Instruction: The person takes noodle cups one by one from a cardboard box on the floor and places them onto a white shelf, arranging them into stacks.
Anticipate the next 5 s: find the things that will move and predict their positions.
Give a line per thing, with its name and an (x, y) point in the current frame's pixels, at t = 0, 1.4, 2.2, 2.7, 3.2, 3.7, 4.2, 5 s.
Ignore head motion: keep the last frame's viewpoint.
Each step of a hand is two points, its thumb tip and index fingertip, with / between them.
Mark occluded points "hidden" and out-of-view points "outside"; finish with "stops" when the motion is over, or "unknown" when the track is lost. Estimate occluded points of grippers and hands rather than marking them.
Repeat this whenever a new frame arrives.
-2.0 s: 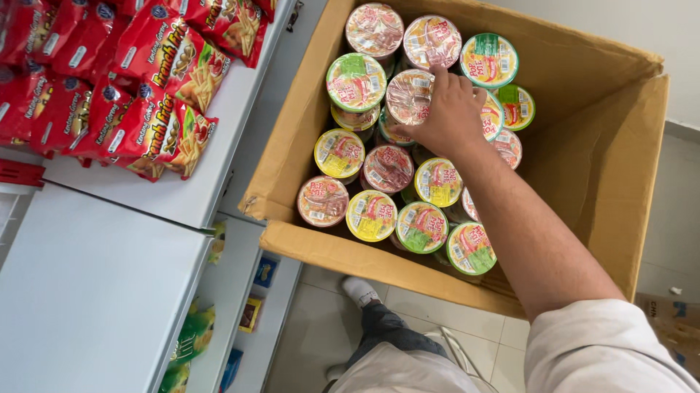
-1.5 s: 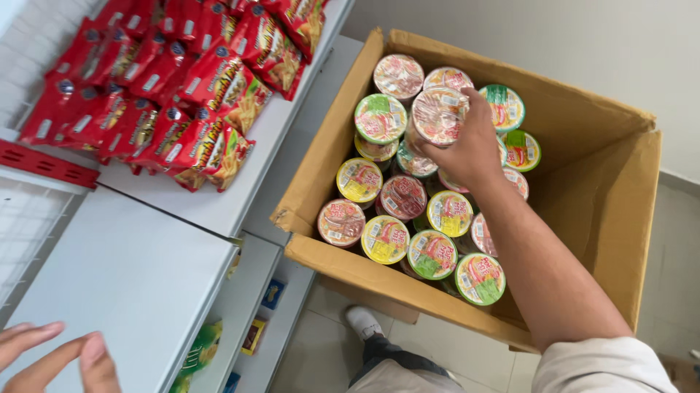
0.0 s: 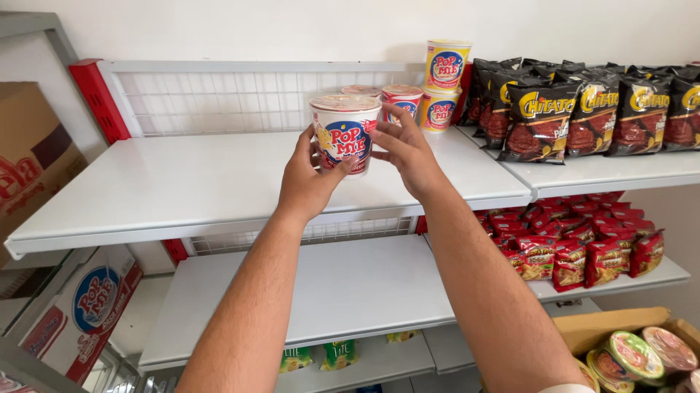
white Pop Mie noodle cup: (346, 133) (352, 113) (349, 116) (342, 120) (372, 79) (368, 63) stops
left hand: (363, 158)/(318, 126) (324, 126)/(317, 102) (346, 128)/(310, 105) (348, 130)/(310, 108) (345, 185)/(330, 168) (351, 190)/(331, 173) stops
right hand: (370, 133)/(380, 104) (370, 122)/(352, 128) (343, 143)/(362, 105) (330, 155)/(361, 108) (361, 111)/(388, 78) (362, 88)/(385, 62) (355, 87)/(378, 63) (428, 82)/(449, 61)

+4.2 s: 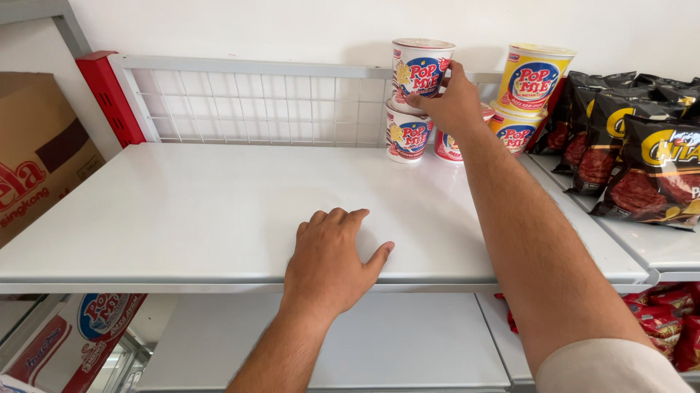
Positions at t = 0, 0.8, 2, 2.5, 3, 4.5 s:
white Pop Mie noodle cup: hidden hidden outside outside outside (370, 182)
right hand: (408, 100)/(440, 69) (518, 107)/(558, 78) outside outside outside (418, 215)/(416, 157)

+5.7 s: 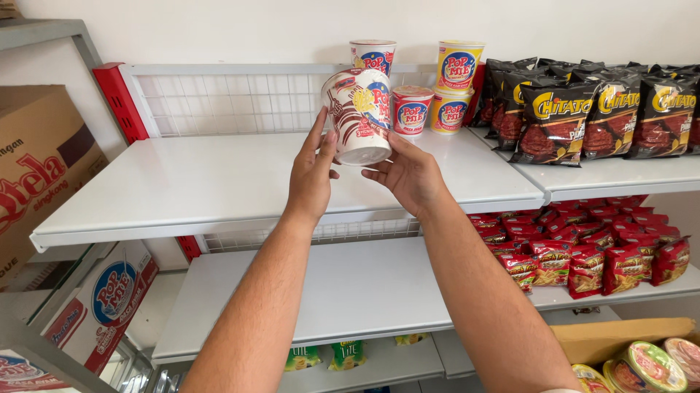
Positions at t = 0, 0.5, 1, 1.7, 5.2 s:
white Pop Mie noodle cup: (360, 116) (350, 124) (370, 115) (427, 65) hidden
left hand: (331, 132)/(322, 109) (354, 140)/(317, 115) (367, 141)/(332, 111) (362, 197)/(344, 184) unknown
right hand: (392, 137)/(373, 134) (357, 158)/(377, 118) (357, 159)/(400, 109) (413, 94)/(447, 63) outside

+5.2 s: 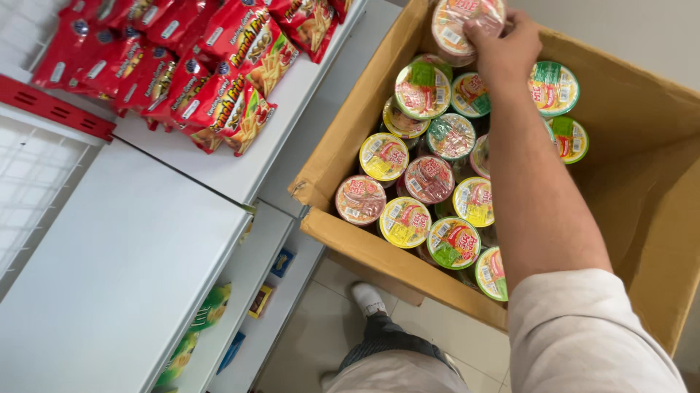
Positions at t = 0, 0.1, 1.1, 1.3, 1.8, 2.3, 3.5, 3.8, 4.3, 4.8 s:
white Pop Mie noodle cup: (466, 26) (487, 11) hidden hidden hidden hidden hidden hidden hidden hidden
right hand: (468, 25)/(495, 15) outside unknown

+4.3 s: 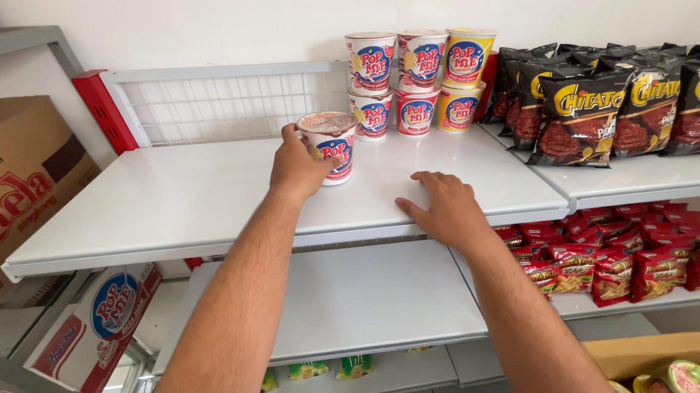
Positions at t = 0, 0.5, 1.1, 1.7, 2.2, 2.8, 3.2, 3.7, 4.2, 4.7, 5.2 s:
white Pop Mie noodle cup: (329, 147) (330, 124) (325, 116) (325, 115) hidden hidden hidden hidden (324, 114) stops
green Pop Mie noodle cup: hidden hidden hidden hidden outside outside outside outside (578, 231) (347, 162) (298, 133)
left hand: (339, 163)/(298, 130) (335, 136)/(303, 113) (334, 127)/(301, 110) (339, 128)/(302, 110) (453, 237)/(451, 206) outside outside (641, 390)/(648, 361) (551, 273)/(520, 198) (373, 165)/(323, 124) (307, 107)/(290, 94)
right hand: (403, 202)/(415, 177) (404, 195)/(416, 183) (404, 197)/(414, 178) (403, 194)/(415, 178) (548, 252)/(546, 247) outside outside outside (535, 246)/(579, 188) (393, 162)/(396, 121) (353, 147)/(360, 118)

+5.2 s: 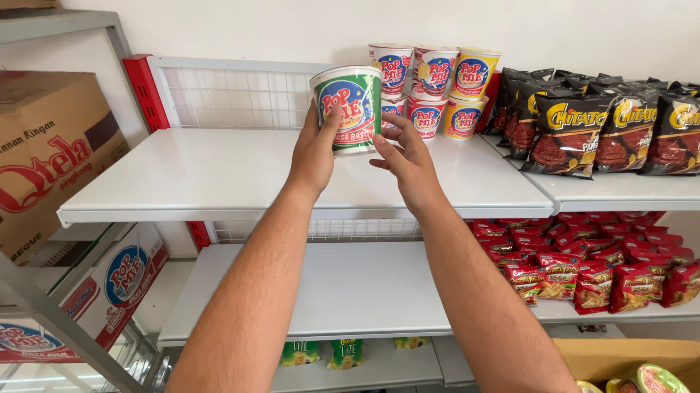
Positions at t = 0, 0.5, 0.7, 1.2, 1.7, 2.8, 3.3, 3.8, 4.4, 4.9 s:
green Pop Mie noodle cup: (348, 110) (347, 107) (357, 107) (375, 99) (375, 99) (338, 63) stops
left hand: (344, 99)/(325, 89) (339, 87)/(320, 82) (333, 92)/(318, 82) (335, 100)/(321, 76) (370, 113)/(329, 91) (338, 187)/(324, 176) (335, 186)/(321, 175) (333, 186)/(319, 174) (332, 185)/(318, 174) (339, 187)/(322, 178)
right hand: (376, 136)/(381, 115) (364, 138)/(379, 114) (353, 153)/(385, 118) (398, 127)/(377, 124) (369, 149)/(388, 115) (331, 97)/(371, 68) (332, 93)/(365, 71) (337, 94)/(358, 87) (338, 93)/(363, 83) (332, 92)/(360, 81)

